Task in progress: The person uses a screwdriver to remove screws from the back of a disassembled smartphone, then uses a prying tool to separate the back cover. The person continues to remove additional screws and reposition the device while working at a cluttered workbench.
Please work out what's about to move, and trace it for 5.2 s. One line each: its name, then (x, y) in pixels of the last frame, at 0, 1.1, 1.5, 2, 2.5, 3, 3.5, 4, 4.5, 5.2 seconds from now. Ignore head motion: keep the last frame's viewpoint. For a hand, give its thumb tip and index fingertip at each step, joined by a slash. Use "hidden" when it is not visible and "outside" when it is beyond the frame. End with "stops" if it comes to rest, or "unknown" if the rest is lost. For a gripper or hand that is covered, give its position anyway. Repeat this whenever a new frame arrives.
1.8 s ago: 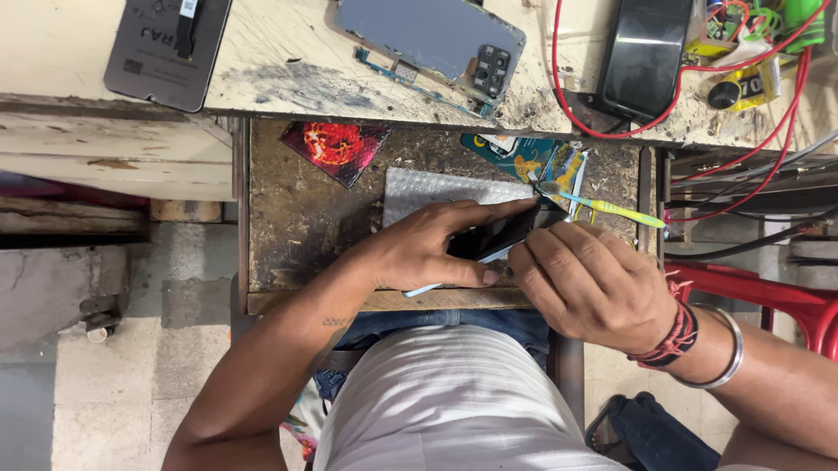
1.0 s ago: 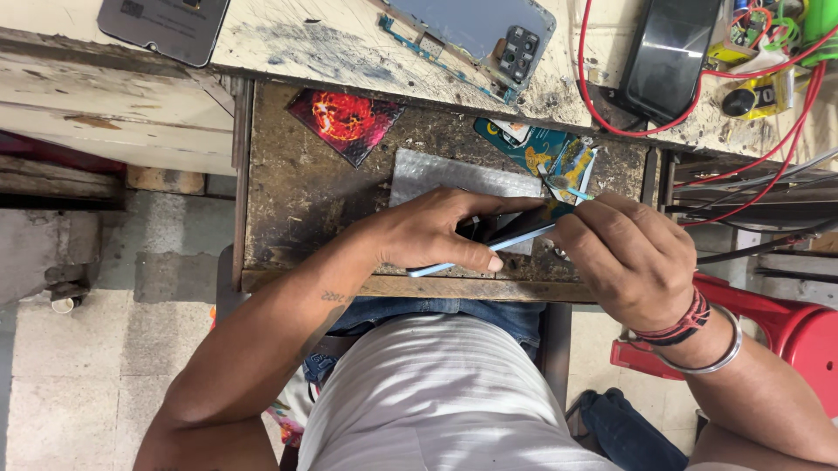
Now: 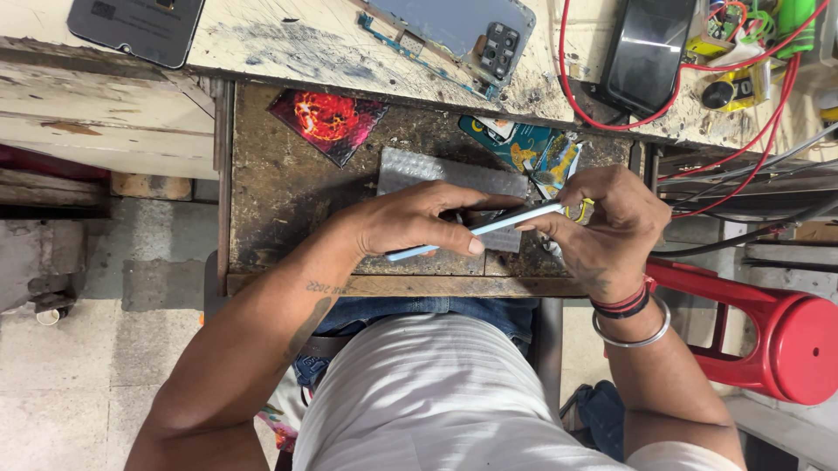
opened light-blue smartphone with exposed battery: (474, 230) (468, 225) (466, 222) (463, 222) (457, 222) (452, 223) (444, 219) (435, 226) (434, 215) (429, 205)
left hand: (478, 258)/(517, 209) (473, 246)/(509, 218) (470, 242)/(507, 216) (465, 239)/(501, 224) (454, 237)/(494, 223) (451, 236)/(480, 237) (442, 223)/(480, 221) (432, 211)/(471, 228) (418, 199)/(475, 196) (427, 177)/(472, 167)
right hand: (519, 222)/(569, 200) (512, 217)/(561, 195) (511, 213)/(559, 195) (509, 216)/(554, 199) (505, 217)/(553, 200) (500, 218)/(545, 203) (495, 212)/(538, 199) (486, 209)/(528, 202) (508, 226)/(516, 195) (572, 216)/(579, 191)

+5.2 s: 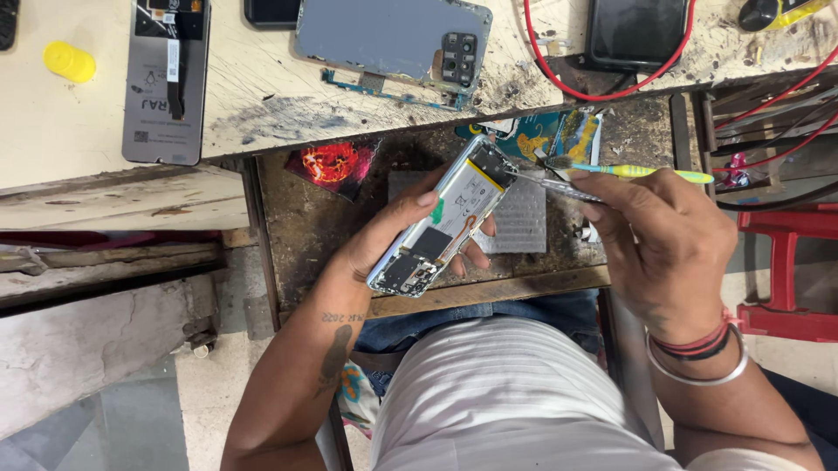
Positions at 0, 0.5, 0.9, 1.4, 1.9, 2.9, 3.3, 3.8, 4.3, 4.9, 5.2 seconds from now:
opened light-blue smartphone with exposed battery: (443, 217) (446, 220) (450, 224) (452, 227) (453, 229) (457, 229) (456, 230) (457, 229) (462, 223) (477, 223) (478, 220)
silver precision screwdriver: (560, 188) (543, 176) (546, 186) (555, 176) (557, 186) (559, 187) (560, 188) (569, 183) (594, 142) outside (458, 19)
left hand: (428, 195)/(483, 168) (442, 199)/(485, 164) (454, 204)/(484, 166) (456, 198)/(485, 164) (459, 201)/(487, 167) (465, 205)/(494, 168) (467, 206)/(493, 166) (466, 204)/(493, 162) (472, 195)/(498, 153) (492, 193)/(519, 144) (490, 189)/(521, 141)
right hand: (592, 200)/(589, 173) (560, 197)/(559, 158) (550, 203)/(550, 164) (564, 198)/(539, 167) (558, 205)/(554, 169) (571, 208)/(559, 175) (562, 203)/(561, 174) (581, 202)/(562, 186) (590, 153)/(581, 117) outside outside

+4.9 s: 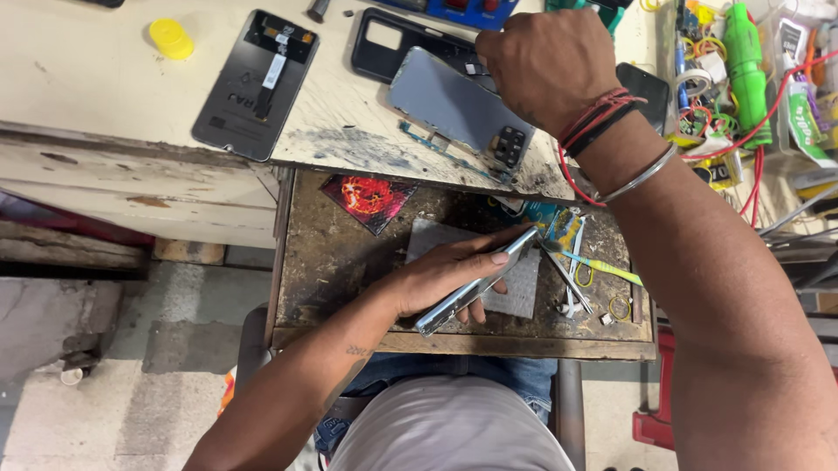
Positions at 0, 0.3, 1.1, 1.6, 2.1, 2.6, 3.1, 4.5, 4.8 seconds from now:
opened light-blue smartphone with exposed battery: (477, 281) (477, 279) (452, 265) (450, 292) (459, 290) (456, 287) (452, 282) (458, 274) (480, 252)
silver precision screwdriver: (482, 71) (502, 113) (574, 261) hidden hidden hidden hidden hidden (614, 261)
left hand: (502, 257)/(520, 225) (500, 254)/(522, 222) (468, 239)/(496, 228) (484, 273)/(501, 259) (483, 279)/(502, 256) (474, 277)/(493, 266) (467, 266)/(492, 255) (461, 253)/(502, 245) (454, 230)/(502, 248)
right hand: (499, 57)/(503, 60) (504, 54)/(508, 55) (521, 260)/(535, 237) (529, 283)/(515, 258) (517, 278)/(523, 254) (517, 273)/(529, 251) (500, 268)/(533, 247) (513, 258)/(532, 246) (532, 229)/(555, 216)

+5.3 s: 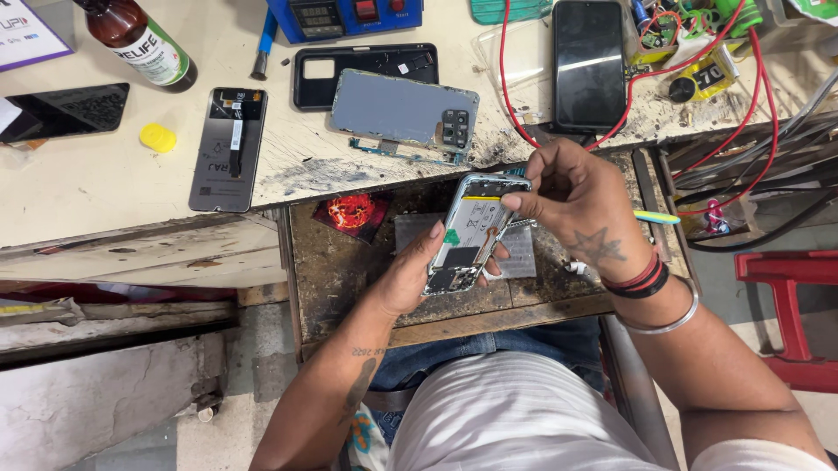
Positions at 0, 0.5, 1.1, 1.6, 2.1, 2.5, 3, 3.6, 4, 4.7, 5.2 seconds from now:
opened light-blue smartphone with exposed battery: (474, 234) (460, 232) (419, 214) (422, 225) (418, 227) (410, 225) (410, 227) (400, 225) (398, 226) (388, 222) (385, 225)
left hand: (437, 222)/(492, 222) (416, 206)/(484, 208) (371, 205)/(437, 174) (369, 204)/(448, 189) (360, 207)/(442, 183) (349, 209)/(440, 190) (352, 207)/(441, 186) (337, 211)/(416, 176) (335, 212)/(409, 175) (320, 224)/(401, 183) (316, 226)/(403, 188)
right hand: (505, 206)/(530, 183) (486, 205)/(504, 184) (449, 246)/(469, 220) (446, 246)/(466, 231) (442, 249)/(467, 239) (443, 275)/(471, 250) (443, 272)/(475, 253) (444, 268)/(466, 253) (443, 270)/(464, 256) stops

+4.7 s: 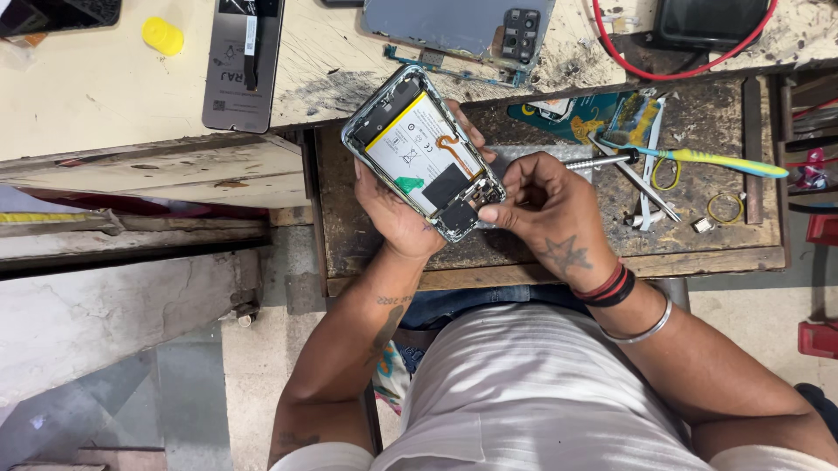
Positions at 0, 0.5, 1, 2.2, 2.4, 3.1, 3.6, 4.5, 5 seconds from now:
silver precision screwdriver: (591, 162) (591, 162) (568, 170) (534, 194) (533, 193) (539, 191) (560, 189) (563, 180) (559, 180)
left hand: (348, 152)/(443, 107) (343, 153)/(445, 113) (338, 153)/(437, 107) (369, 172)/(447, 123) (371, 171)/(445, 122) (369, 173)/(439, 124) (365, 169)/(433, 122) (355, 173)/(430, 126) (358, 174)/(435, 129)
right hand: (483, 212)/(506, 189) (477, 216)/(504, 195) (554, 188)/(557, 170) (543, 220)/(533, 196) (541, 221)/(530, 197) (538, 221)/(528, 202) (553, 233)/(517, 199) (525, 232)/(513, 198) (531, 231)/(516, 194)

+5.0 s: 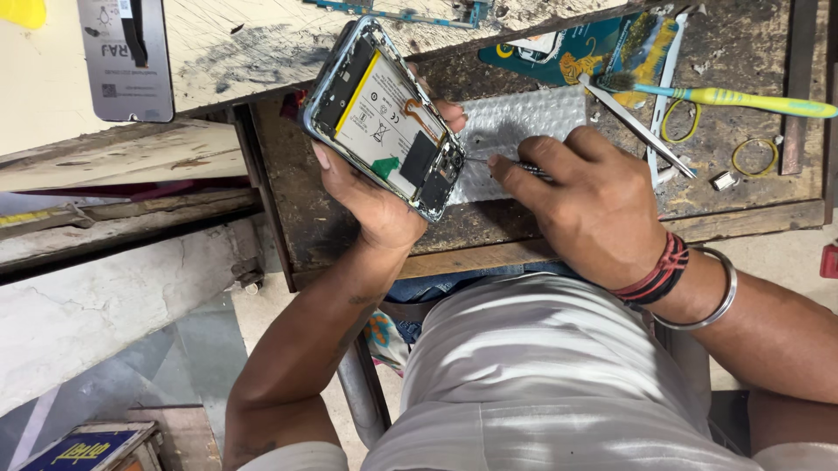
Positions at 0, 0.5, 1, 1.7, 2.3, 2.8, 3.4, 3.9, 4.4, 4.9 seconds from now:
silver precision screwdriver: (528, 167) (534, 167) (535, 163) (537, 162) (540, 165) (540, 165) (526, 145) (554, 154) (583, 163) (583, 163)
left hand: (306, 153)/(396, 84) (310, 150)/(397, 80) (312, 148)/(399, 79) (313, 148)/(398, 77) (313, 146)/(404, 79) (315, 143)/(400, 70) (312, 138)/(404, 67) (313, 151)/(405, 73) (313, 142)/(394, 68) (308, 140)/(381, 68)
right hand: (518, 200)/(497, 158) (529, 187)/(498, 158) (524, 188)/(505, 161) (528, 180)/(511, 159) (535, 191)/(514, 159) (548, 194)/(515, 165) (550, 162)/(539, 139) (488, 175)/(490, 161) (470, 173)/(475, 156) (469, 163)/(478, 151)

